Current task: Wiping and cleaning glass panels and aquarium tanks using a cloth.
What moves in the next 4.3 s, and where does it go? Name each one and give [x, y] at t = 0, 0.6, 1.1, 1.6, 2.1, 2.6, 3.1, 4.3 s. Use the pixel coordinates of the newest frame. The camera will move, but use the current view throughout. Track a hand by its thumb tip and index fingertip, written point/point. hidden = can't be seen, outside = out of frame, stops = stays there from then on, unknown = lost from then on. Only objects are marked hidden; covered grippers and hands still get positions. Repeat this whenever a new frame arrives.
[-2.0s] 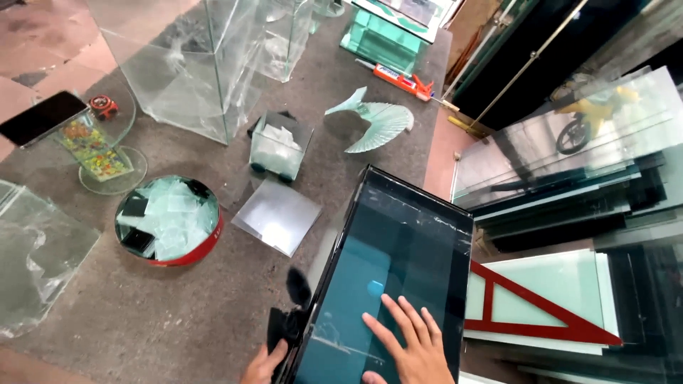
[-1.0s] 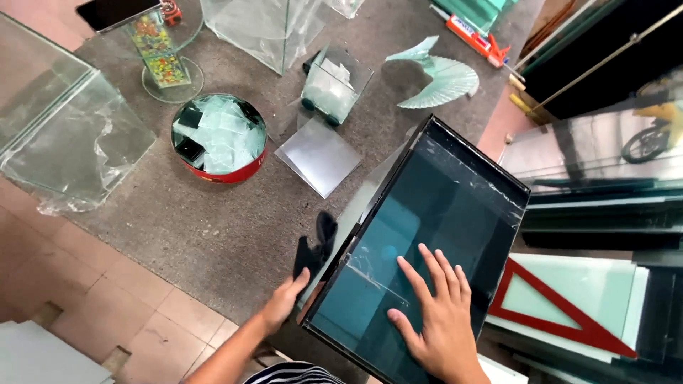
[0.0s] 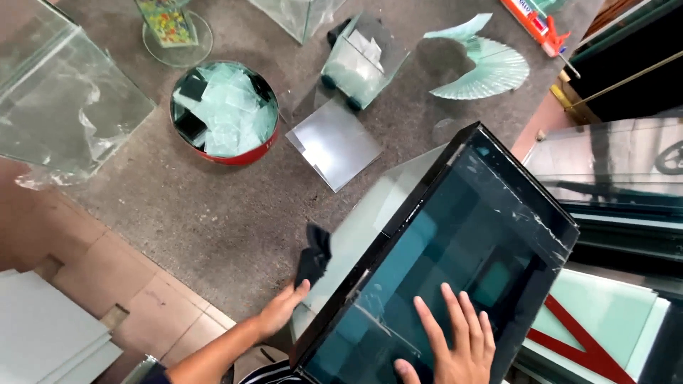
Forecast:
black cleaning cloth: [314, 257] [430, 133] [412, 159] [382, 185] [369, 218] [331, 252] [329, 299] [413, 155]
left hand: [305, 282]/[306, 270] [415, 140]/[428, 150] [401, 175]/[421, 177] [373, 194]/[385, 196] [350, 242]/[363, 227] [318, 272]/[324, 258] [291, 339]/[318, 305] [389, 183]/[408, 190]
right hand: [393, 355]/[419, 299] [408, 340]/[419, 304] [424, 331]/[422, 301] [390, 352]/[410, 299] [393, 358]/[410, 302] [393, 351]/[410, 299] stops

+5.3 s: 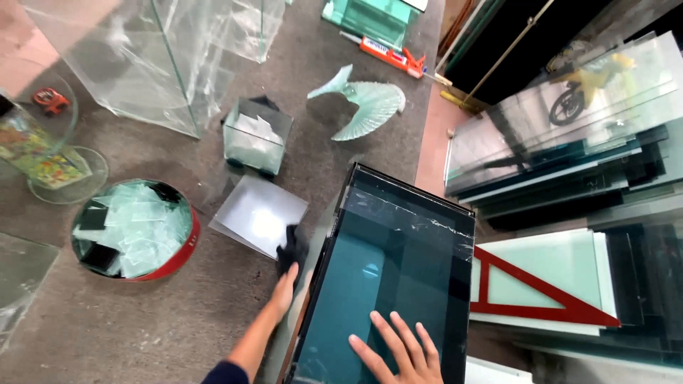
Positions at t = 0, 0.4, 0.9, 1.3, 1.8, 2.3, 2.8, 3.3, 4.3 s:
black cleaning cloth: [292, 250] [256, 333] [157, 377] outside outside [477, 377] [422, 219] [383, 241] outside
left hand: [295, 265]/[296, 266] [251, 334]/[243, 342] outside/[88, 379] outside outside outside outside/[343, 358] outside/[322, 350] outside/[338, 352]
right hand: outside/[349, 332] outside/[347, 333] outside outside outside/[499, 351] outside/[472, 338] [418, 232]/[410, 182] [380, 244]/[377, 239] outside

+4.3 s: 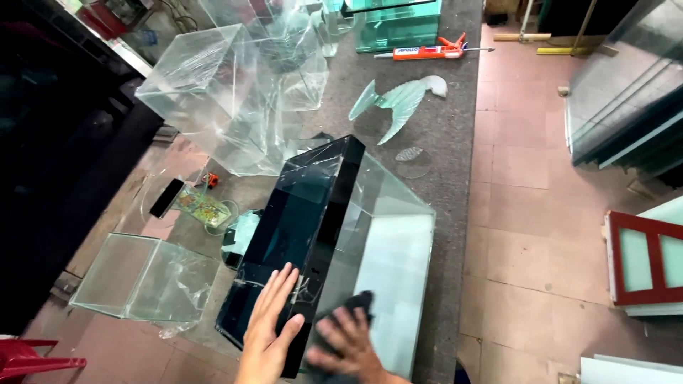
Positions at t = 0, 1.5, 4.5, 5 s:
black cleaning cloth: [341, 336] [371, 275] hidden outside
right hand: [320, 371]/[309, 353] [361, 273]/[367, 234] unknown

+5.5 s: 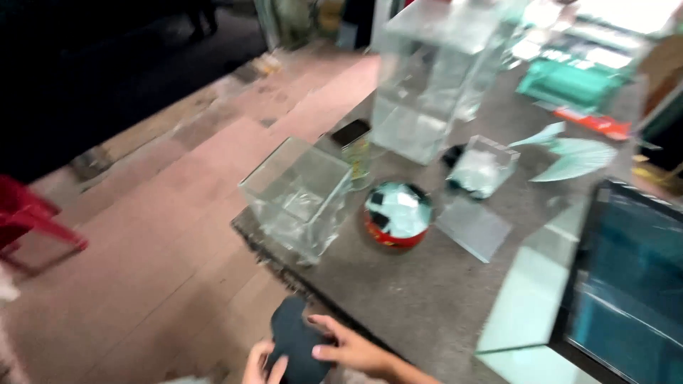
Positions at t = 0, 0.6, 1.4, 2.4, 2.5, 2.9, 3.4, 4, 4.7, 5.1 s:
black cleaning cloth: [296, 341] [286, 242] [283, 168] [295, 149] [289, 151] [284, 147] [259, 168] [297, 169] [315, 189] [325, 171]
left hand: [286, 357]/[278, 348] [292, 238]/[299, 237] [258, 165]/[265, 165] [280, 179]/[285, 171] [280, 180]/[285, 172] [272, 168]/[282, 163] [223, 154]/[237, 151] [218, 141]/[231, 139] [280, 179]/[289, 170] [280, 178]/[290, 172]
right hand: [315, 351]/[308, 320] [279, 237]/[287, 203] [280, 173]/[294, 152] [282, 152]/[297, 137] [273, 155]/[290, 141] [269, 149]/[282, 135] [240, 180]/[249, 159] [289, 175]/[287, 155] [297, 191]/[320, 173] [306, 172]/[329, 158]

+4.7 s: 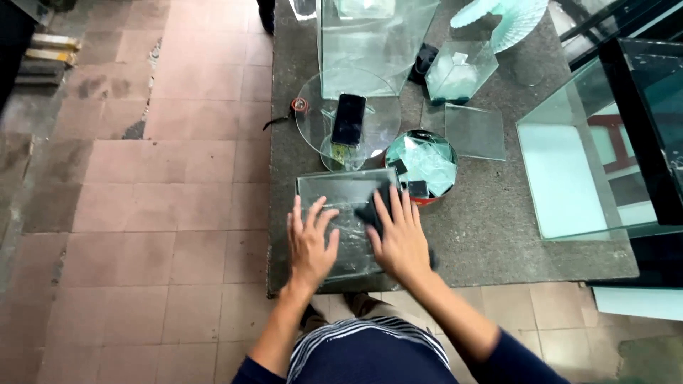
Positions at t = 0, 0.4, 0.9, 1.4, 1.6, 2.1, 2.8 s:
black cleaning cloth: [384, 215] [375, 186] [358, 223] [378, 189] [358, 220] [371, 188] [314, 227]
left hand: [337, 231]/[338, 214] [335, 230]/[336, 214] [333, 225]/[335, 218] [334, 223]/[335, 216] [328, 223]/[328, 206] [324, 225]/[317, 197] [313, 274]/[291, 250]
right hand: [365, 231]/[373, 194] [354, 201]/[365, 168] [342, 249]/[338, 211] [362, 204]/[368, 169] [352, 243]/[346, 208] [356, 208]/[359, 176] [308, 254]/[289, 222]

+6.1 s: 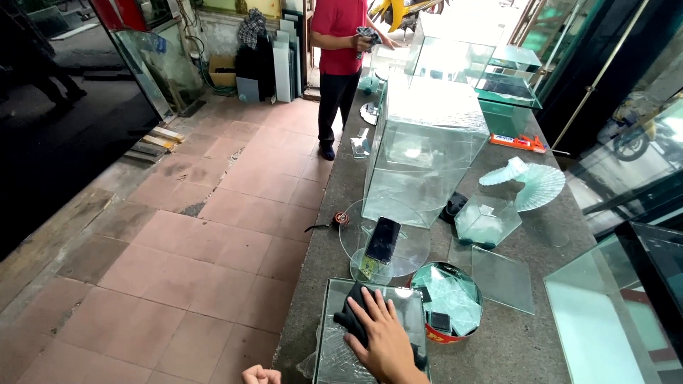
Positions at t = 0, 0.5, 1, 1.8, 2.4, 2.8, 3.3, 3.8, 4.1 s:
black cleaning cloth: [361, 315] [380, 301] [408, 304] [390, 328] [370, 298] [354, 302] [358, 342] [385, 321] [362, 331]
right hand: [343, 335]/[348, 297] [364, 316]/[367, 283] [391, 316]/[397, 286] [378, 349]/[382, 314] [347, 306]/[353, 277] [334, 317]/[335, 285] [342, 380]/[338, 332] [368, 342]/[374, 305] [344, 357]/[345, 323]

